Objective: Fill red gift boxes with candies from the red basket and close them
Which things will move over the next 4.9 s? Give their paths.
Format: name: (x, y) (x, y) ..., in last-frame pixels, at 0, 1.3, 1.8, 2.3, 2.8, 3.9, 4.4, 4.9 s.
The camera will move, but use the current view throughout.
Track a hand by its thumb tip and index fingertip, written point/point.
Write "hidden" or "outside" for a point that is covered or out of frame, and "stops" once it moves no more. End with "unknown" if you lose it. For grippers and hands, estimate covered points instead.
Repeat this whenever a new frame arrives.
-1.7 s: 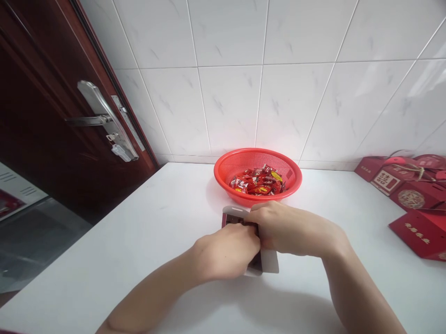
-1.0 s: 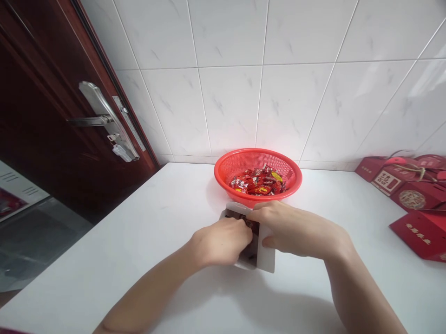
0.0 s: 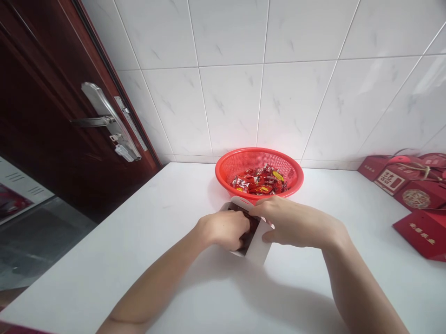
red gift box with cord handles: (249, 236) (241, 227) (240, 233) (241, 235) (242, 235) (249, 246) (250, 248) (249, 253)
left hand: (238, 242)/(236, 246) (231, 222)/(233, 221) (233, 222)/(233, 222) (232, 219)/(239, 211) (235, 222)/(242, 215) (244, 226)/(246, 221) (211, 221)/(220, 214) (243, 247)/(245, 215)
right hand: (268, 230)/(239, 215) (251, 222)/(245, 204) (252, 224)/(248, 216) (258, 233)/(250, 222) (258, 230)/(260, 220) (274, 241)/(271, 231) (261, 249)/(257, 243) (258, 225)/(257, 223)

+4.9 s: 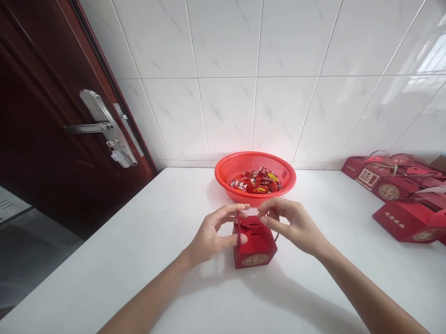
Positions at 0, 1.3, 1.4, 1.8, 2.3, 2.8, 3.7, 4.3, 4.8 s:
red gift box with cord handles: (254, 243) (252, 227) (253, 228) (255, 233) (256, 234) (255, 235) (256, 236) (257, 236) (263, 224)
left hand: (248, 239)/(248, 210) (246, 230)/(234, 199) (250, 233)/(240, 202) (253, 237)/(253, 217) (253, 237)/(253, 225) (254, 237)/(253, 228) (256, 240)/(258, 229) (254, 239)/(257, 224) (246, 233)/(242, 206)
right hand: (260, 217)/(259, 216) (247, 204)/(246, 191) (247, 205)/(245, 192) (243, 211)/(242, 203) (252, 214)/(241, 202) (255, 207)/(244, 205) (248, 211)/(242, 210) (249, 208)/(244, 208) (264, 194)/(263, 194)

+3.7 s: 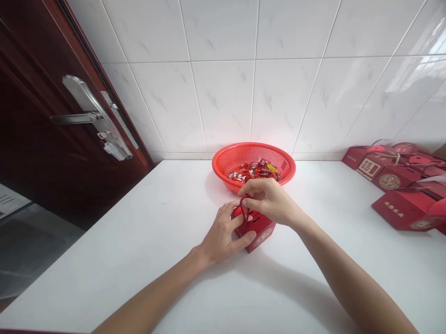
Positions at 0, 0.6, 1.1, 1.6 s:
red gift box with cord handles: (254, 227) (254, 227) (261, 215) (330, 188)
left hand: (254, 231)/(256, 220) (252, 230)/(255, 215) (244, 224)/(240, 197) (254, 235)/(254, 215)
right hand: (245, 202)/(239, 202) (246, 200)/(241, 199) (262, 184)/(260, 184) (346, 156)/(347, 152)

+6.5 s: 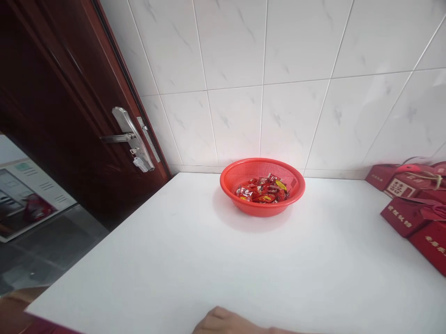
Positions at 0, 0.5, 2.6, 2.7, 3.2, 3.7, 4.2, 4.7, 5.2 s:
red gift box with white interior: hidden (187, 254) (247, 243) (248, 245) (244, 240) (241, 244) (238, 248) (239, 246) (241, 244)

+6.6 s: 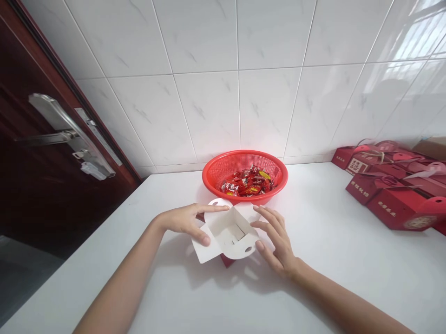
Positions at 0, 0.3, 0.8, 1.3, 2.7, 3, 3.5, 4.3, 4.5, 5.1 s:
handful of wrapped candies: hidden hidden hidden hidden hidden hidden hidden (244, 169) (247, 171) (247, 183)
left hand: (210, 246)/(228, 208) (212, 229)/(225, 208) (246, 190)/(247, 179) (249, 192)/(259, 180) (257, 198)/(270, 188) (259, 198)/(266, 192) (253, 192)/(263, 189) (244, 176)/(252, 168) (245, 175)/(252, 168) (243, 190)/(254, 190)
right hand: (258, 240)/(251, 227) (274, 217)/(267, 212) (259, 221)/(256, 227) (259, 221)/(257, 228) (257, 223)/(257, 228) stops

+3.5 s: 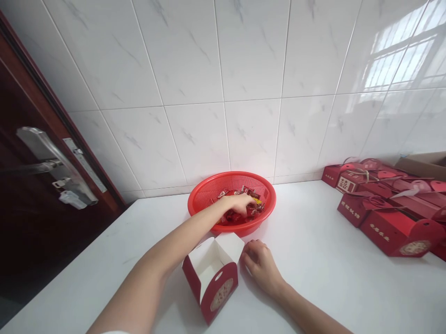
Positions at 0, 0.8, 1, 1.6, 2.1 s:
handful of wrapped candies: hidden (233, 193) (236, 195) (236, 208) (233, 199)
left hand: (243, 217)/(254, 213) (233, 200)/(242, 191) (234, 199)/(242, 191) (232, 216)/(244, 215) (242, 205)/(246, 199)

